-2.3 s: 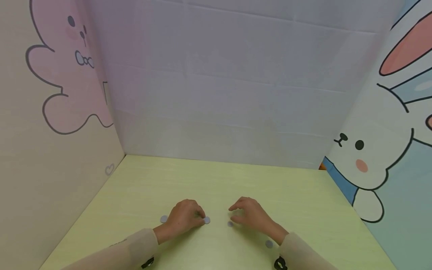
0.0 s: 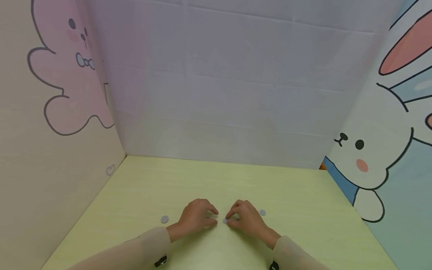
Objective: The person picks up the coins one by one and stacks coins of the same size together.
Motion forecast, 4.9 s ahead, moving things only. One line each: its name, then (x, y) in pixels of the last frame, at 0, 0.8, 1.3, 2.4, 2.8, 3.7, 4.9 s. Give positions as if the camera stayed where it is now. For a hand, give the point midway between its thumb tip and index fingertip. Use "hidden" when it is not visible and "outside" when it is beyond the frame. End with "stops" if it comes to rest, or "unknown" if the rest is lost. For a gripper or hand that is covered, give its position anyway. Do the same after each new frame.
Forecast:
small silver coin: hidden hidden hidden (238, 221) (238, 221) (228, 221) (227, 221)
right hand: (225, 221) (225, 221) (225, 220) (238, 222) (236, 222) (227, 221) (226, 221)

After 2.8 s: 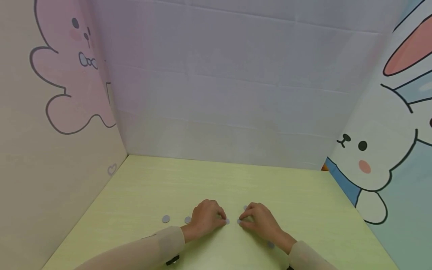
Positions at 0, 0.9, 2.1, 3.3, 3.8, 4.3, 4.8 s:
small silver coin: (240, 221) (229, 221) stops
right hand: (238, 222) (228, 222) (228, 222) (227, 222) (233, 216) (247, 205) (246, 207)

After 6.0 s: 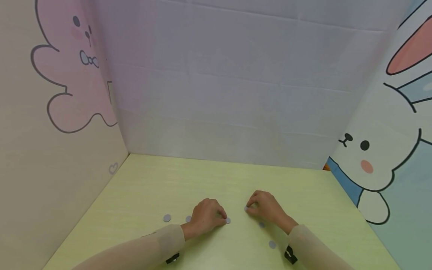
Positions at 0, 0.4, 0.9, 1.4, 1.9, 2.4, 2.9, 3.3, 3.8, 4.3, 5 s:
small silver coin: (246, 208) (240, 212) (233, 217) (228, 220) stops
right hand: (245, 209) (240, 212) (233, 217) (229, 220) (227, 221) (228, 221) (228, 221) (231, 220) (250, 212) (258, 219) (262, 225)

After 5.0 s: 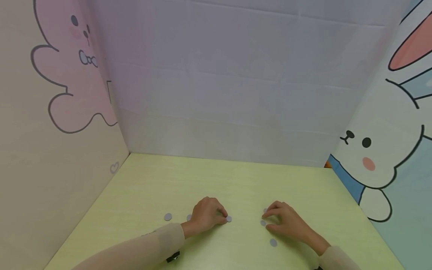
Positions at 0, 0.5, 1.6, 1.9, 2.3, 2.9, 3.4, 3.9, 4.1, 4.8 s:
small silver coin: (263, 223) (263, 223) (245, 219) (237, 218) (231, 218) stops
right hand: (263, 223) (263, 224) (244, 221) (236, 219) (231, 218) (228, 219) (231, 219) (230, 219) (230, 219) (243, 212)

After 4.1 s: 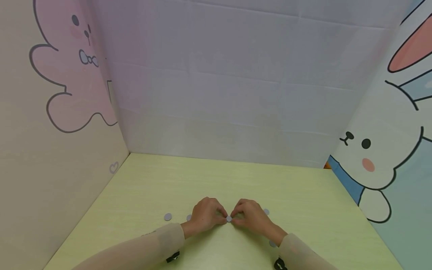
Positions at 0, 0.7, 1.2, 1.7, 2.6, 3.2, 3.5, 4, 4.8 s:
silver coin: (266, 211) (266, 211) (266, 211) (266, 211) (264, 215) (259, 219) (255, 220) stops
left hand: (226, 220) (225, 221) (226, 221) (226, 221) (226, 221) (226, 221) (226, 221) (231, 218) (250, 221)
right hand: (230, 220) (243, 213) (266, 206) (266, 211) (263, 216) (258, 219) (255, 221) stops

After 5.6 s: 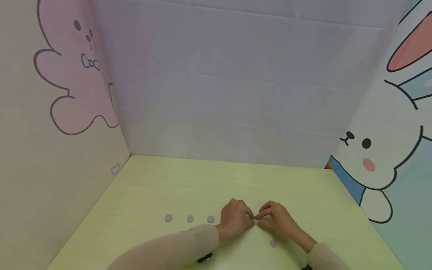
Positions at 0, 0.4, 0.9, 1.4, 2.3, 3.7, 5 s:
silver coin: (273, 243) (273, 243) (273, 243) (274, 243) (267, 228) (258, 222) (256, 222)
right hand: (255, 221) (262, 225) (270, 241) (271, 243) (265, 229) (258, 223) (256, 223)

